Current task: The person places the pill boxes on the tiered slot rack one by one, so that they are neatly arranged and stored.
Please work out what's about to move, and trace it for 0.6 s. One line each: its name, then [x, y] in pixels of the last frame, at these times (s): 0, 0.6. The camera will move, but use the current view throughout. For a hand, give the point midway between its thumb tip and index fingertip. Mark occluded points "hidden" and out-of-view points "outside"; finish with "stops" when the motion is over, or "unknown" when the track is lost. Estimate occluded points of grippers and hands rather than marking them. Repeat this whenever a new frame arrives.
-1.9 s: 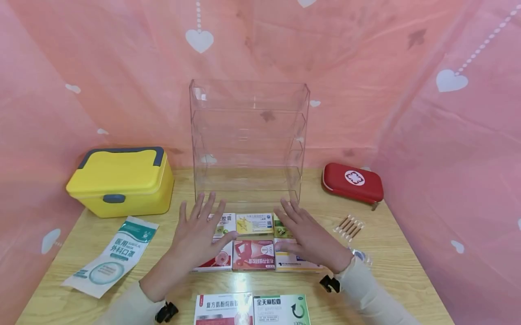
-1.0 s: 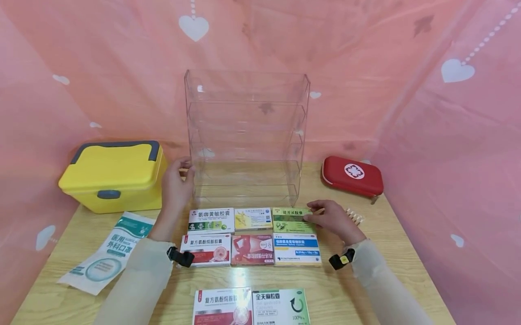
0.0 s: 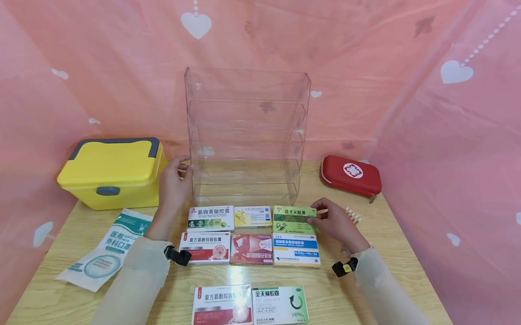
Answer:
yellow-green pill box: [295, 219] [282, 179]
right hand: [318, 214] [310, 172]

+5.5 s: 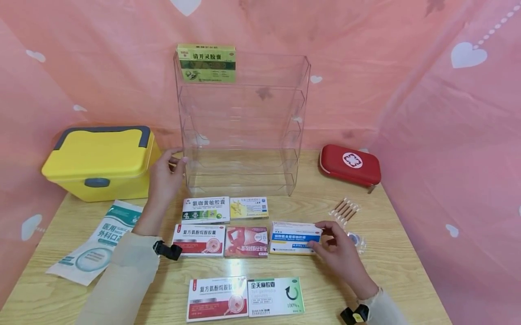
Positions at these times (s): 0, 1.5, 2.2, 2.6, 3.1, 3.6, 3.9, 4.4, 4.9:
blue and white pill box: [295, 238] [275, 41] [275, 53] [274, 61] stops
right hand: [321, 234] [308, 30] [306, 43] [304, 51] [303, 52] [313, 53] [320, 123] [313, 248] [308, 281]

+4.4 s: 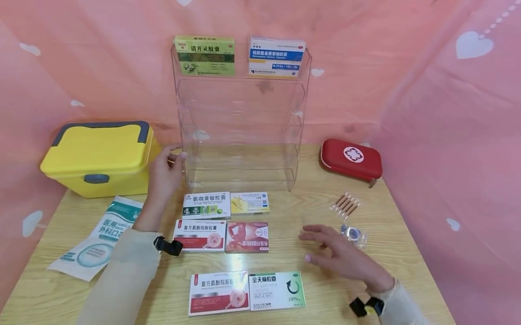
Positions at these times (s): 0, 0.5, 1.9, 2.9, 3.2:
white pill box with green circular arrow: [277, 291] [277, 291] [279, 276] [227, 108] [223, 86]
right hand: [312, 246] [306, 279] [310, 276] [260, 109] [254, 84]

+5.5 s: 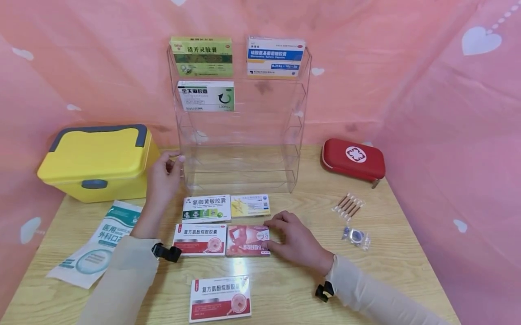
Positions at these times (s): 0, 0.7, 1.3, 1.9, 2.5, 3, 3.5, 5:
red pill box: [248, 241] [252, 232] [253, 237] [277, 91] [273, 91] [274, 93] stops
right hand: [272, 236] [277, 226] [281, 235] [309, 87] [298, 84] [302, 86] [300, 109] [272, 208]

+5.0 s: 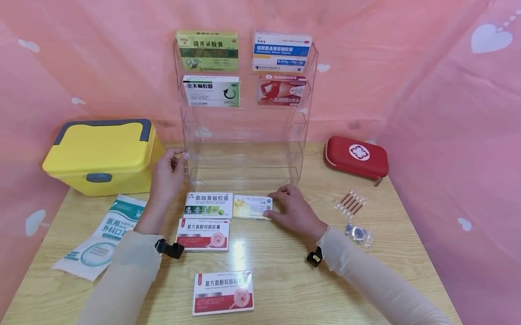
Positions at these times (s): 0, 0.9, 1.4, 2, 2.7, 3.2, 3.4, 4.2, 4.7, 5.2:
small white and yellow pill box: [252, 207] [255, 196] [217, 107] [209, 122] stops
red and white pill box: [223, 292] [223, 292] [223, 292] [223, 292] [223, 292] [223, 292] [223, 290] [230, 268] [246, 218] [267, 112]
right hand: [275, 205] [280, 194] [246, 106] [233, 117] [251, 171] [254, 276] [255, 281] [263, 267] [282, 219] [300, 110]

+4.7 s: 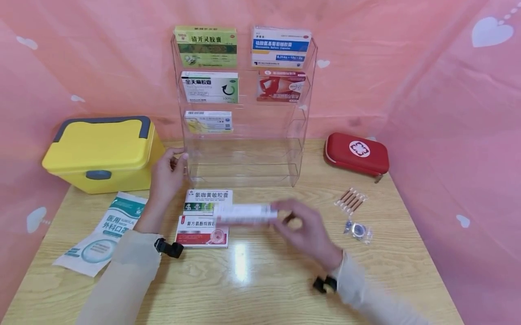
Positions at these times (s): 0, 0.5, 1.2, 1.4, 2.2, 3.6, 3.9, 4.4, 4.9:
red and white pill box: [245, 216] [266, 108] [270, 117] stops
red and white pill box: [202, 232] [202, 232] [202, 232] [202, 232] [202, 232] [217, 224] [218, 226] [217, 224] [216, 140]
right hand: [281, 216] [299, 107] [298, 111] [299, 111] [262, 178] [243, 220] [246, 219] [246, 226] [248, 141]

